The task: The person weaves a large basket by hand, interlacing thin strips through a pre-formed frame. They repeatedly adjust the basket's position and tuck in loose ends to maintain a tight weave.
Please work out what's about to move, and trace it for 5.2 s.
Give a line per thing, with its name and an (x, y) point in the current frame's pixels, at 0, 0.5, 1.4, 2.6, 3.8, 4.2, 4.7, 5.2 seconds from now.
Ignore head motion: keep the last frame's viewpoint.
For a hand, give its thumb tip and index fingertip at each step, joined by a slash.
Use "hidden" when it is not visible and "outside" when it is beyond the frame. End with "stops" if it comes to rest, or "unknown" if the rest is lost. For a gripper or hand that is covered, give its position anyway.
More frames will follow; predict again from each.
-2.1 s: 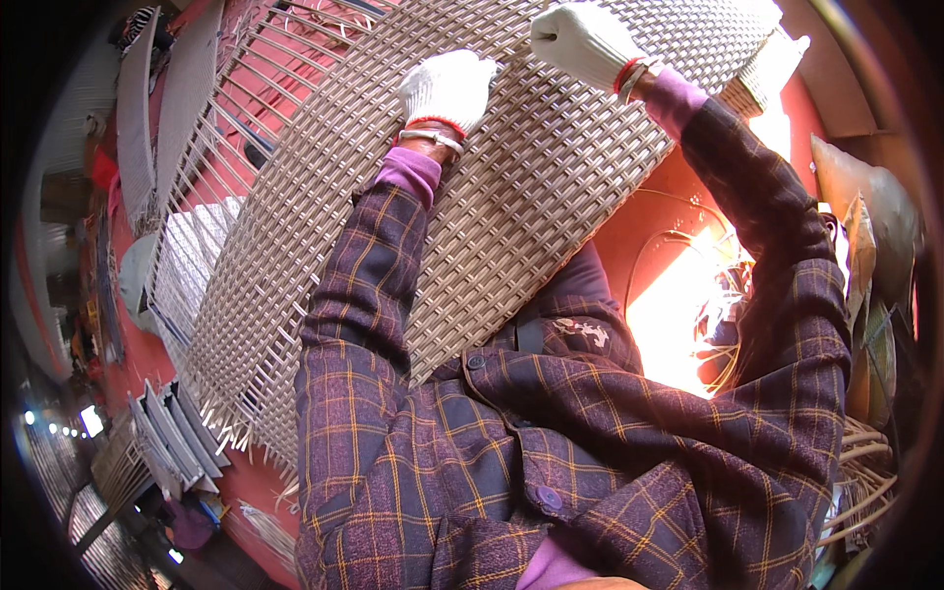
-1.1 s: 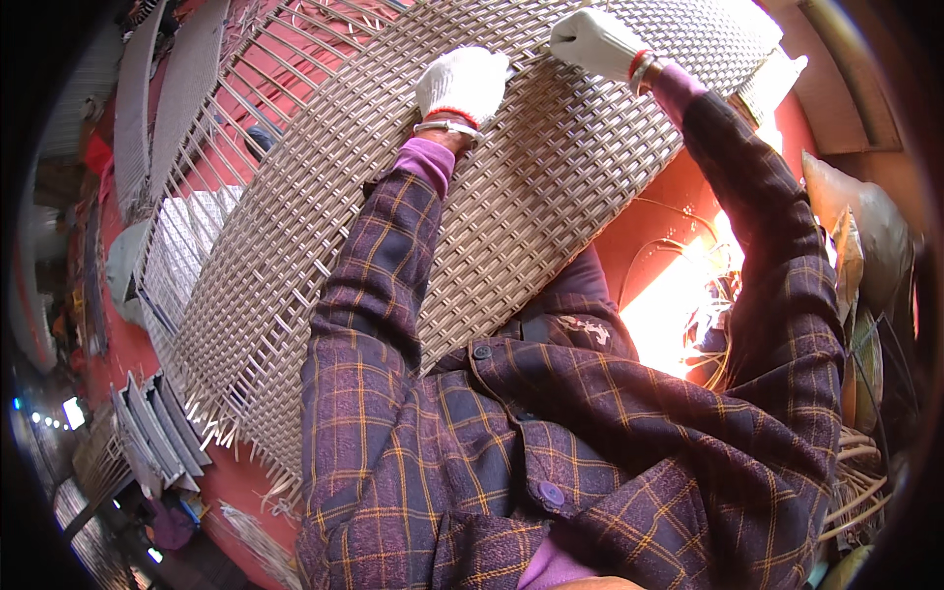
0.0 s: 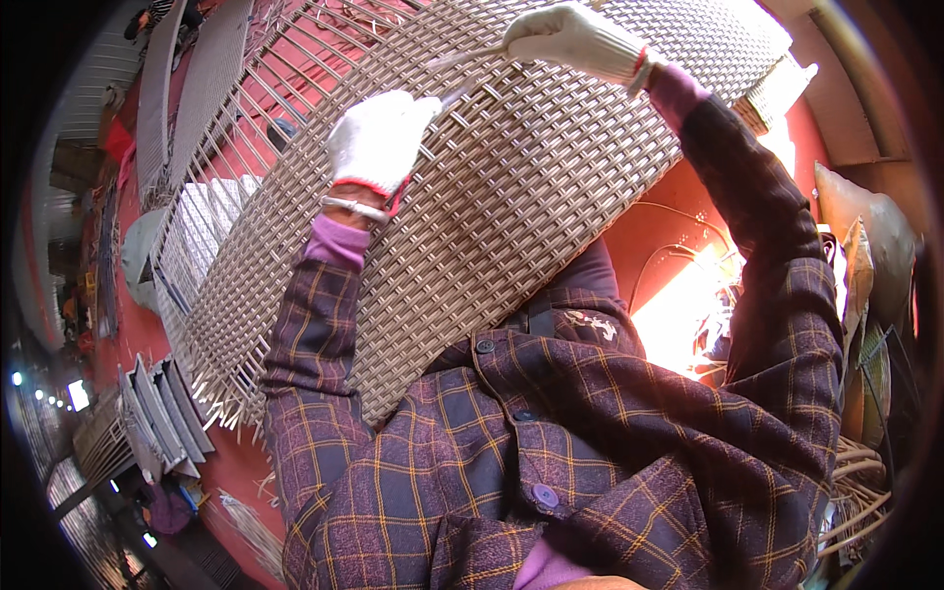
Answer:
metal weaving blade with red cord: (440, 102) (500, 89) (480, 95) (468, 115) (434, 145) (435, 144) (347, 187) (372, 203)
thin tan wicker strip: (484, 53) (527, 68) (509, 64) (495, 94) (471, 112) (452, 129) (399, 153) (417, 149)
large woven wicker panel: (450, 180) (451, 181) (445, 185) (434, 201) (423, 209) (426, 211) (403, 222) (401, 228)
left hand: (438, 111)/(416, 118) (497, 90)/(477, 93) (486, 90)/(454, 99) (467, 119)/(452, 118) (423, 152)/(412, 158) (442, 141)/(427, 143) (339, 208)/(344, 196) (364, 230)/(358, 205)
right hand: (508, 47)/(501, 53) (542, 62)/(554, 65) (502, 60)/(502, 51) (504, 80)/(517, 84) (479, 106)/(492, 106) (455, 127)/(465, 128) (419, 157)/(406, 151) (431, 148)/(428, 142)

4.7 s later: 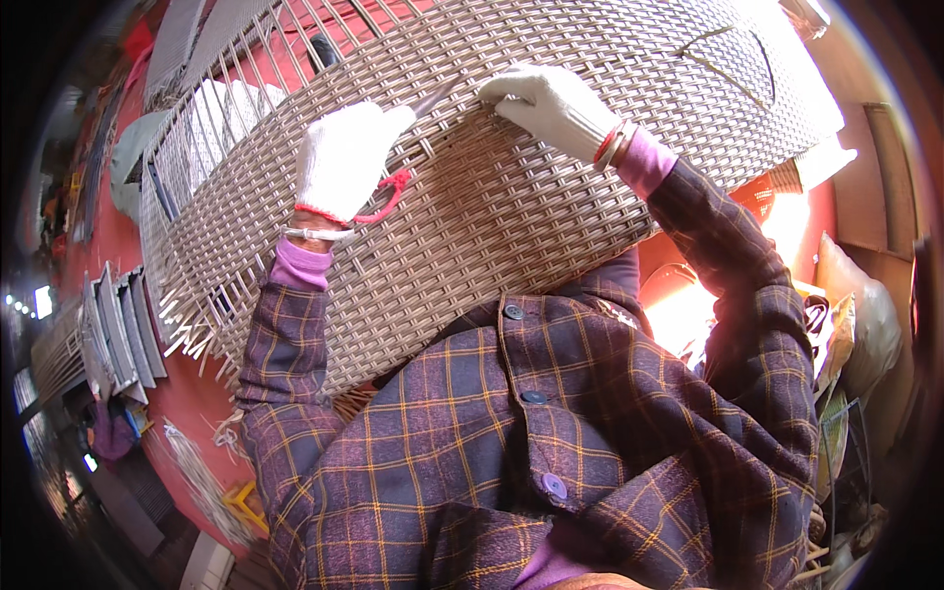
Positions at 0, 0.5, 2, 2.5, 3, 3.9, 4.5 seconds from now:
metal weaving blade with red cord: (419, 109) (441, 135) (479, 118) (476, 117) (469, 232) (477, 256) (477, 256)
thin tan wicker strip: (478, 94) (502, 96) (506, 102) (493, 97) (441, 133) (394, 146) (463, 127)
large woven wicker panel: (460, 165) (459, 170) (463, 173) (459, 173) (498, 128) (528, 106) (543, 95)
left hand: (394, 131)/(403, 120) (413, 162)/(415, 134) (471, 123)/(463, 113) (474, 119)/(450, 120) (445, 228)/(429, 236) (431, 164)/(419, 157) (439, 130)/(439, 141)
right hand: (499, 105)/(484, 95) (519, 100)/(513, 93) (519, 99)/(513, 89) (508, 95)/(500, 84) (463, 130)/(464, 124) (408, 158)/(424, 159) (684, 43)/(663, 33)

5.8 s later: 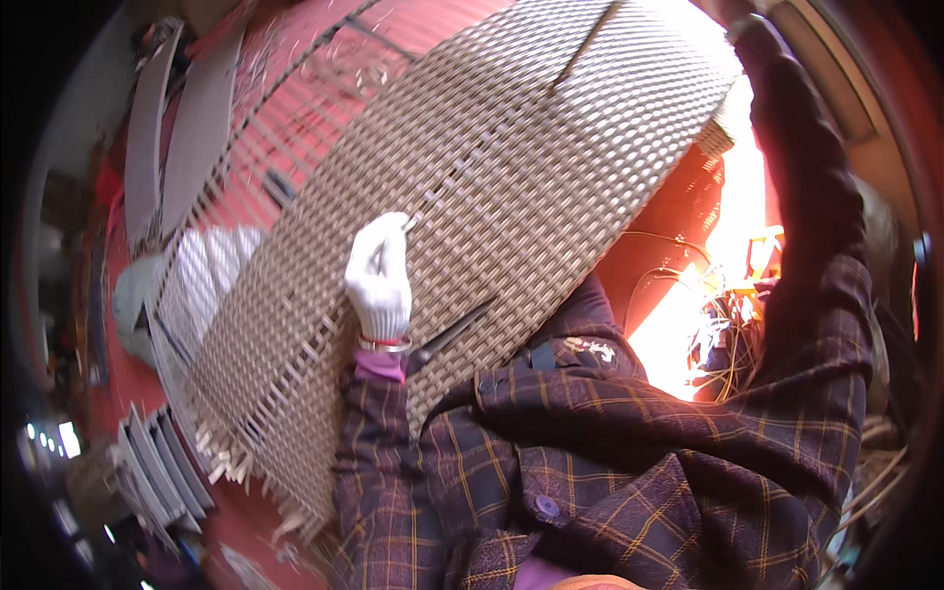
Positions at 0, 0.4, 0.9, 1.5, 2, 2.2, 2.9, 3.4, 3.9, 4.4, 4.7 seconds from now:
thin tan wicker strip: (578, 53) (563, 56) (300, 335) (390, 252) (394, 248) (395, 248) (397, 249) (398, 250) (309, 307) (373, 264) (344, 312)
large woven wicker panel: (435, 206) (417, 246) (395, 276) (437, 208) (446, 207) (441, 205) (441, 205) (441, 205) (410, 248) (437, 205) (433, 207)
left hand: (391, 231)/(396, 219) (377, 177)/(395, 214) (206, 382)/(211, 367) (379, 270)/(374, 260) (386, 263)/(378, 267) (389, 262)/(380, 274) (389, 265)/(383, 271) (391, 266)/(382, 273) (437, 241)/(432, 248) (350, 299)/(347, 309) (327, 349)/(326, 344)
right hand: outside outside (477, 193)/(465, 151) (469, 201)/(461, 158) (561, 92)/(538, 82) (576, 83)/(569, 71) (566, 56)/(561, 48) (570, 71)/(549, 62) (500, 154)/(481, 121) (449, 201)/(423, 187) (371, 287)/(363, 282)

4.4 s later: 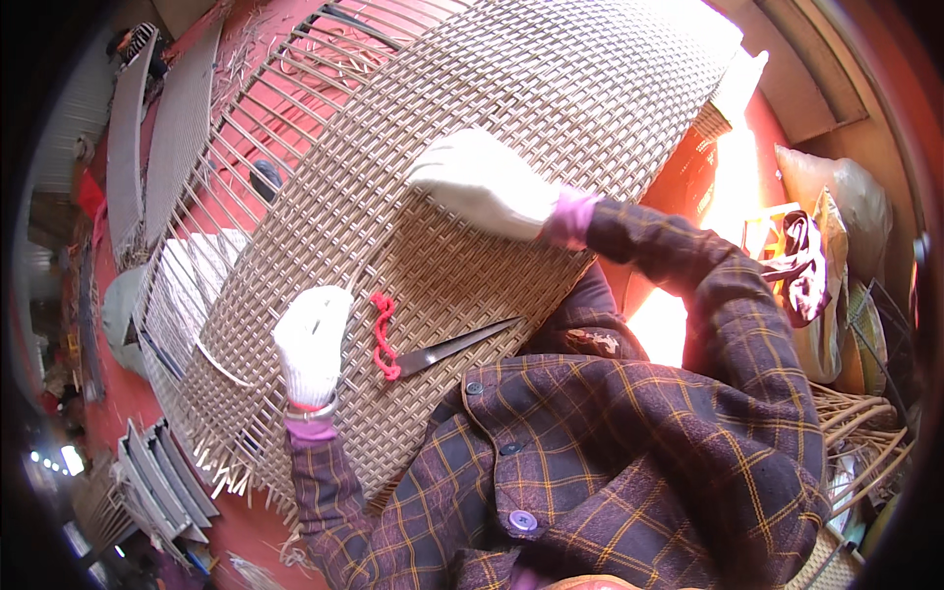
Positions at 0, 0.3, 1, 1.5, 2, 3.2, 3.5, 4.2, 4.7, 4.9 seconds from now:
metal weaving blade with red cord: (444, 350) (444, 350) (444, 350) (444, 350) (444, 350) (351, 302) (351, 289) (378, 256) (373, 249) (382, 247)
thin tan wicker strip: (363, 265) (336, 318) (403, 312) (443, 292) (422, 278) (435, 162) (419, 154) (382, 161) (364, 178) (367, 169)
large woven wicker panel: (428, 199) (424, 201) (325, 296) (325, 296) (325, 296) (376, 277) stops
left hand: (341, 304)/(338, 315) (320, 358)/(319, 352) (370, 356)/(383, 353) (409, 315)/(402, 317) (417, 305)/(410, 299) (353, 337)/(346, 322) (343, 321)/(333, 303) (371, 260)/(367, 250) stops
right hand: (441, 194)/(413, 180) (362, 291)/(354, 285) (432, 284)/(429, 279) (438, 277)/(415, 265) (439, 266)/(413, 264) (424, 229)/(418, 222) (417, 220)/(413, 216) (411, 210)/(420, 208) (380, 240)/(392, 239) (407, 210)/(419, 208)

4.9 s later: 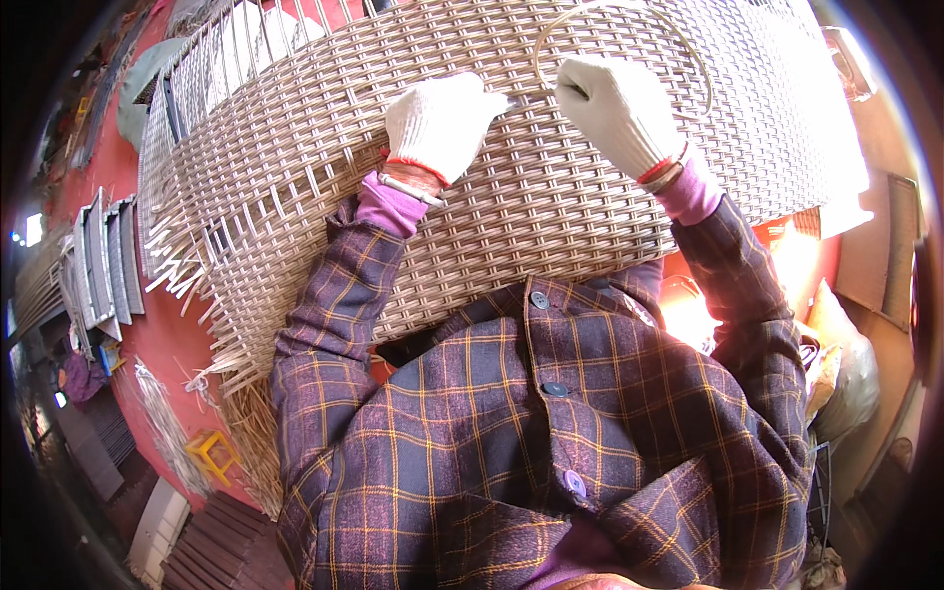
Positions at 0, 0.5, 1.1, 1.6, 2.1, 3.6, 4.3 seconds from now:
metal weaving blade with red cord: (504, 103) (506, 94) (358, 109) (407, 140) (453, 118) (407, 135) (296, 182)
thin tan wicker strip: (555, 27) (548, 32) (443, 100) (502, 99) (520, 94) (455, 115) (378, 124)
large woven wicker panel: (494, 124) (497, 125) (474, 130) (465, 130) (471, 126) (443, 139) (399, 153)
left hand: (485, 107)/(486, 101) (508, 98)/(478, 95) (342, 133)/(348, 119) (373, 139)/(383, 127) (459, 116)/(443, 110) (408, 134)/(410, 118) (290, 190)/(304, 168)
right hand: (566, 86)/(575, 93) (533, 89)/(541, 92) (469, 104)/(457, 93) (522, 96)/(529, 91) (537, 96)/(559, 103) (463, 118)/(483, 123) (392, 120)/(396, 108)

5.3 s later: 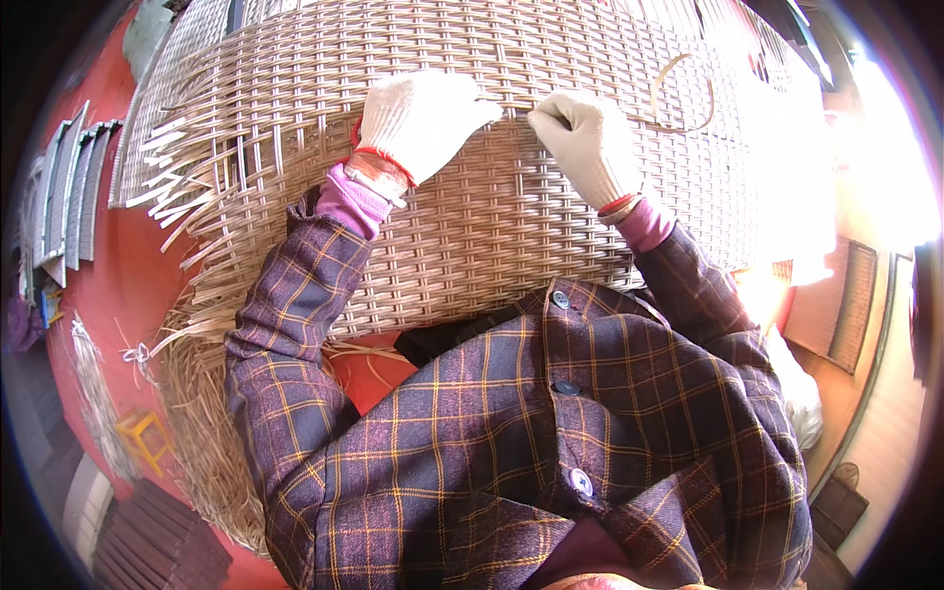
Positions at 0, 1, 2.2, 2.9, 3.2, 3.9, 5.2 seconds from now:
metal weaving blade with red cord: (497, 112) (392, 113) (332, 106) (295, 136) (333, 138) (404, 123) (345, 139)
thin tan wicker strip: (522, 112) (456, 99) (415, 106) (304, 165) (406, 103) (431, 122) (394, 124)
large woven wicker panel: (499, 130) (509, 140) (453, 134) (440, 135) (426, 135) (442, 132) (412, 134)
left hand: (488, 112)/(465, 102) (344, 134)/(372, 114) (279, 153)/(303, 118) (275, 162)/(281, 144) (296, 166)/(307, 149) (384, 132)/(397, 111) (318, 146)/(338, 128)
right hand: (538, 117)/(545, 123) (484, 104)/(478, 97) (440, 104)/(430, 89) (326, 162)/(323, 152) (431, 108)/(435, 107) (447, 120)/(464, 129) (410, 119)/(419, 124)

